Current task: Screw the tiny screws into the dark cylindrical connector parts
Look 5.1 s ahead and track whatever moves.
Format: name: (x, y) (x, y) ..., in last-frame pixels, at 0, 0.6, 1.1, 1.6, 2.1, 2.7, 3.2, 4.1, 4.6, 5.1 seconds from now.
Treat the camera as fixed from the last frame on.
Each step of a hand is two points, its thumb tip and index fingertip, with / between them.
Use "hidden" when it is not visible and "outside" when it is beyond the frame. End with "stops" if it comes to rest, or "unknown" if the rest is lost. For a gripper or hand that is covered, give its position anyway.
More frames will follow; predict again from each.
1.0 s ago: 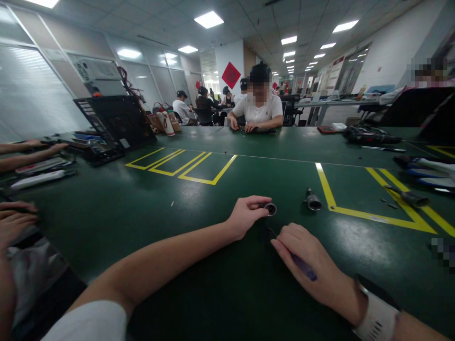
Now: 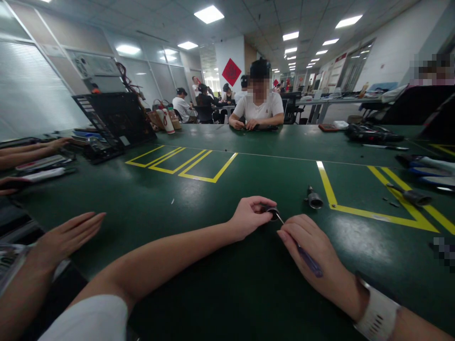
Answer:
purple-handled screwdriver: (299, 246) (296, 245) (291, 245) (293, 244) (293, 242) (302, 233) (302, 229) (295, 236) stops
left hand: (275, 217)/(277, 205) (276, 215)/(277, 206) (273, 211)/(273, 204) (271, 212)/(272, 203) (272, 212)/(272, 203) (270, 210)/(271, 202) (269, 208)/(270, 201) (273, 212)/(275, 203) (271, 211)/(274, 202) (273, 215)/(276, 202)
right hand: (283, 235)/(280, 243) (280, 235)/(276, 241) (279, 240)/(271, 240) (282, 240)/(273, 239) (281, 238)/(273, 237) (285, 228)/(279, 233) (286, 225)/(279, 226) (282, 234)/(272, 228) stops

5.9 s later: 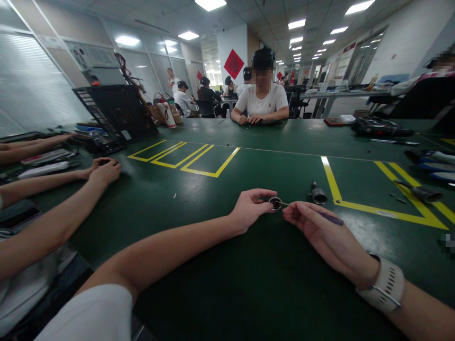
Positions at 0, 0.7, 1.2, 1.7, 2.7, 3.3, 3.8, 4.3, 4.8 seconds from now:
purple-handled screwdriver: (310, 211) (308, 217) (305, 224) (302, 226) (301, 226) (302, 228) (304, 229) (306, 224) (312, 224)
right hand: (300, 206)/(291, 205) (292, 213)/(285, 212) (289, 219)/(281, 219) (286, 221)/(276, 218) (287, 223)/(275, 216) (286, 225)/(275, 222) (288, 225)/(278, 222) (294, 219)/(281, 219) (301, 219)/(286, 218)

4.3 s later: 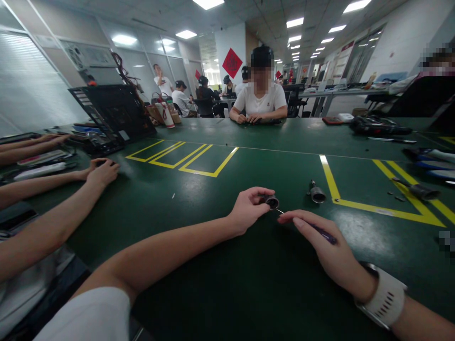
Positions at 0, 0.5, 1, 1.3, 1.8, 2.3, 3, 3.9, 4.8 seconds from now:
dark cylindrical connector: (272, 202) (272, 201) (275, 205) (276, 206) (267, 198) (268, 198) (269, 194) stops
purple-handled screwdriver: (305, 224) (310, 223) (318, 224) (320, 226) (318, 219) (313, 216) (300, 209) (298, 202) (300, 203)
left hand: (274, 209)/(275, 194) (276, 209)/(275, 193) (278, 213)/(279, 197) (279, 214)/(279, 198) (270, 204)/(270, 191) (270, 205)/(270, 189) (271, 204)/(275, 190) (271, 201)/(273, 184) (271, 201)/(273, 184)
right hand: (293, 219)/(280, 218) (300, 219)/(285, 217) (312, 219)/(297, 218) (314, 220)/(299, 220) (310, 213)/(297, 214) (304, 210)/(294, 208) (288, 210)/(283, 209) (294, 198)/(291, 199) (294, 197)/(291, 198)

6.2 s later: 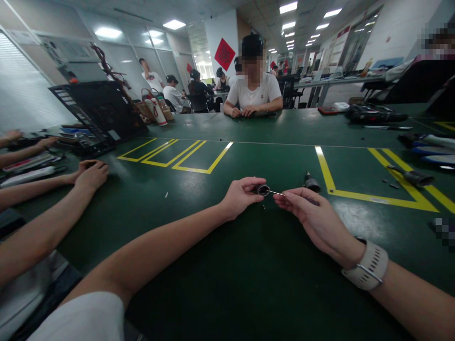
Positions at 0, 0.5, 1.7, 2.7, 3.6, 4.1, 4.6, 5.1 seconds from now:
dark cylindrical connector: (263, 189) (262, 189) (258, 187) (264, 187) (264, 196) (260, 210) (283, 252) (283, 270)
purple-handled screwdriver: (294, 197) (291, 197) (292, 203) (306, 203) (294, 208) (330, 193) (352, 217) (362, 254)
left hand: (265, 201)/(267, 182) (264, 199)/(265, 180) (261, 196)/(263, 179) (266, 197)/(267, 179) (271, 204)/(271, 203) (284, 239)/(279, 235) outside/(319, 293) (292, 289)/(296, 273)
right hand: (286, 192)/(283, 194) (289, 192)/(287, 194) (283, 202)/(285, 205) (295, 196)/(296, 202) (281, 205)/(281, 208) (315, 185)/(317, 190) (326, 219)/(321, 206) unknown

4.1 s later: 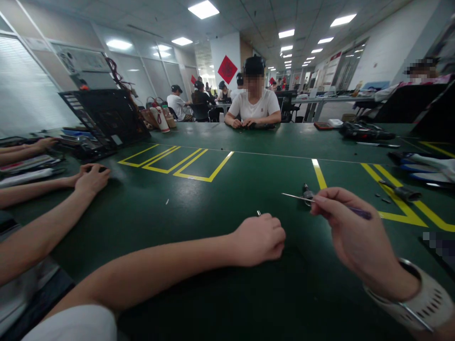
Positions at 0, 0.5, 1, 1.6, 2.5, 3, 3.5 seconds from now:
dark cylindrical connector: (261, 220) (283, 262) (284, 279) (277, 245) (281, 256) (280, 262) (275, 258)
purple-handled screwdriver: (327, 205) (347, 227) (357, 263) (370, 306) (345, 319) (363, 319) (381, 320)
left hand: (284, 249)/(279, 244) outside/(318, 305) (293, 298)/(297, 282) (278, 245)/(279, 234) (283, 267)/(284, 239) (285, 275)/(285, 251) (280, 264)/(283, 247)
right hand: (314, 197)/(315, 202) (324, 229)/(319, 217) unknown

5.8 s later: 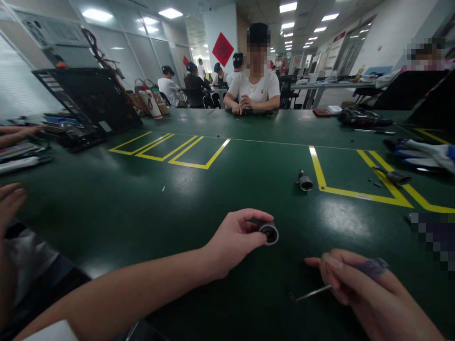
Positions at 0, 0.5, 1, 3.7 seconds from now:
dark cylindrical connector: (268, 233) (270, 234) (277, 244) (257, 187)
purple-handled screwdriver: (343, 282) (348, 303) (334, 298) hidden
left hand: (272, 240)/(275, 220) (273, 245)/(276, 221) (278, 251)/(275, 235) (265, 200)/(265, 180)
right hand: (328, 253)/(339, 297) (322, 282)/(337, 316) (326, 305)/(320, 304) unknown

